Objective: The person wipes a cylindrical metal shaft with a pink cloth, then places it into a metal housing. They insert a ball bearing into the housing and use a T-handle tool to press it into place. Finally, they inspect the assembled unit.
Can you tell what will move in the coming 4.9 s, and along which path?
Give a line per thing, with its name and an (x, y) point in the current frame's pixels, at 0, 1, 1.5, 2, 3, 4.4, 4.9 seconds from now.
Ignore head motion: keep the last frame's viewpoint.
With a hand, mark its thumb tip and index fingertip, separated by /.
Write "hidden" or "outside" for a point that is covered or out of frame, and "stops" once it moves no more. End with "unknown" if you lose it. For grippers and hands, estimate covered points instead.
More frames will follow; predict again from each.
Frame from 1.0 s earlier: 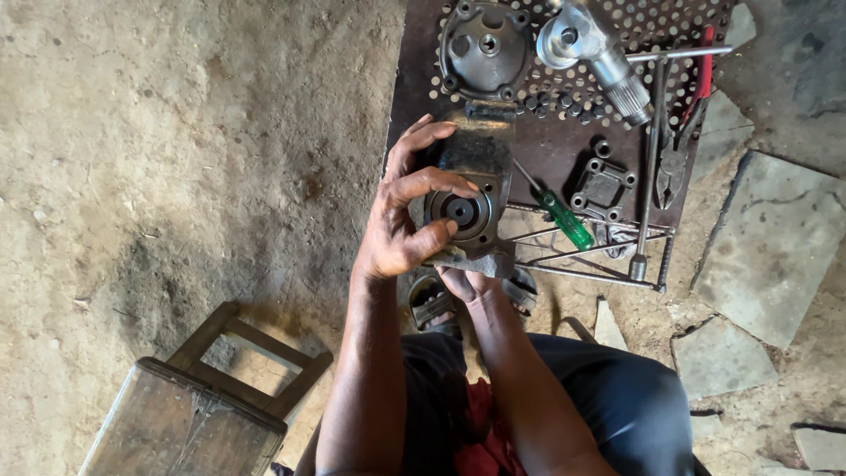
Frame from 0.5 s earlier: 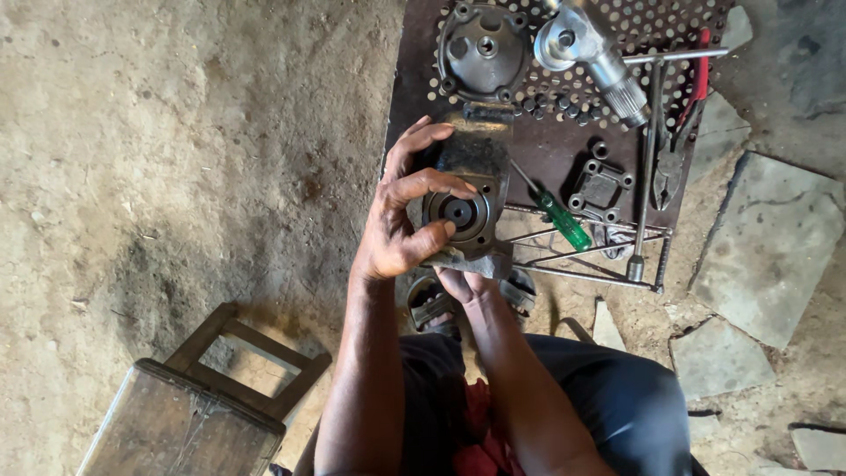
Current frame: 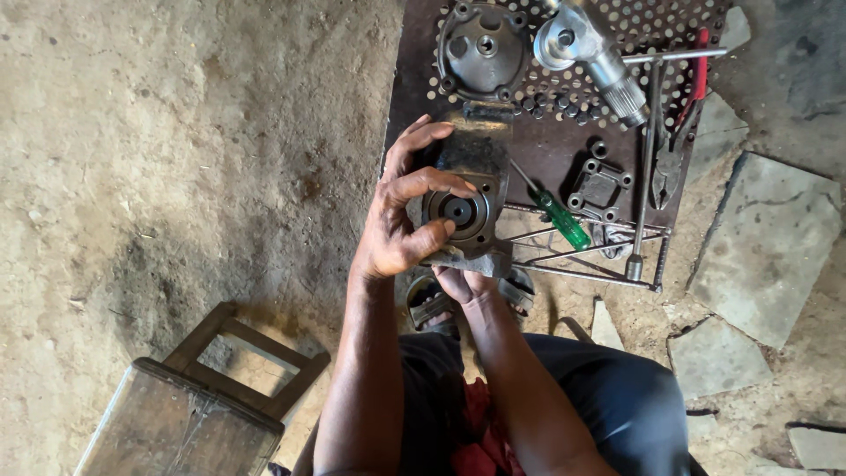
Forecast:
square metal cover plate with four bolt holes: (600, 190) (600, 190) (600, 190) (600, 190) (600, 190) (543, 203) (447, 217)
left hand: (444, 240)/(465, 193) (446, 241)/(467, 194) (445, 241)/(466, 194) (445, 243)/(466, 195) (448, 240)/(468, 194) (415, 216)/(419, 173) (439, 269)/(437, 168)
right hand: (475, 221)/(455, 205) (463, 223)/(449, 200) (470, 221)/(454, 207) (472, 226)/(453, 207) (454, 227)/(436, 230) (532, 226)/(548, 173) (453, 265)/(471, 194)

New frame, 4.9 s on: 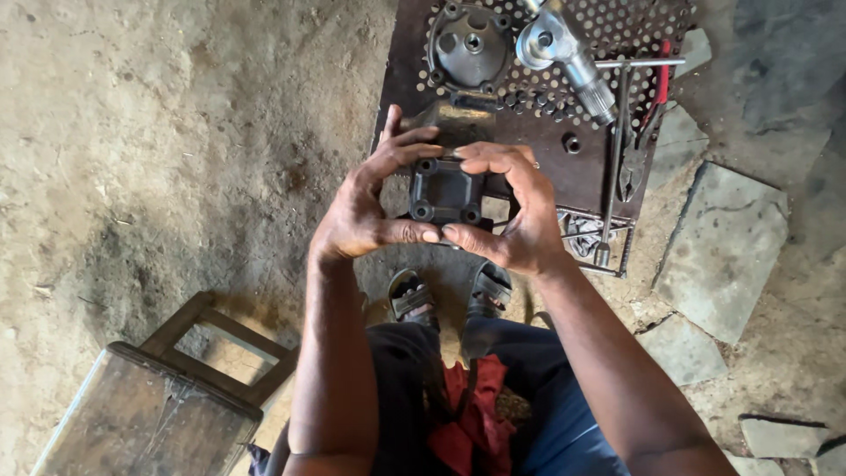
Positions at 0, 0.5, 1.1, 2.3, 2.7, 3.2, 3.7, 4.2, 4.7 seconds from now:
left hand: (436, 244)/(436, 151) (428, 243)/(428, 141) (422, 243)/(424, 156) (425, 240)/(424, 156) (425, 239)/(424, 157) (426, 241)/(425, 154) (425, 239)/(428, 150) (409, 210)/(414, 143) (431, 237)/(433, 153)
right hand: (452, 236)/(468, 172) (575, 158)/(579, 132) (472, 229)/(471, 157) (472, 226)/(474, 159) (472, 226)/(472, 160) (474, 226)/(472, 162) (517, 187)/(518, 147) (518, 132)/(534, 120) (521, 124)/(534, 119)

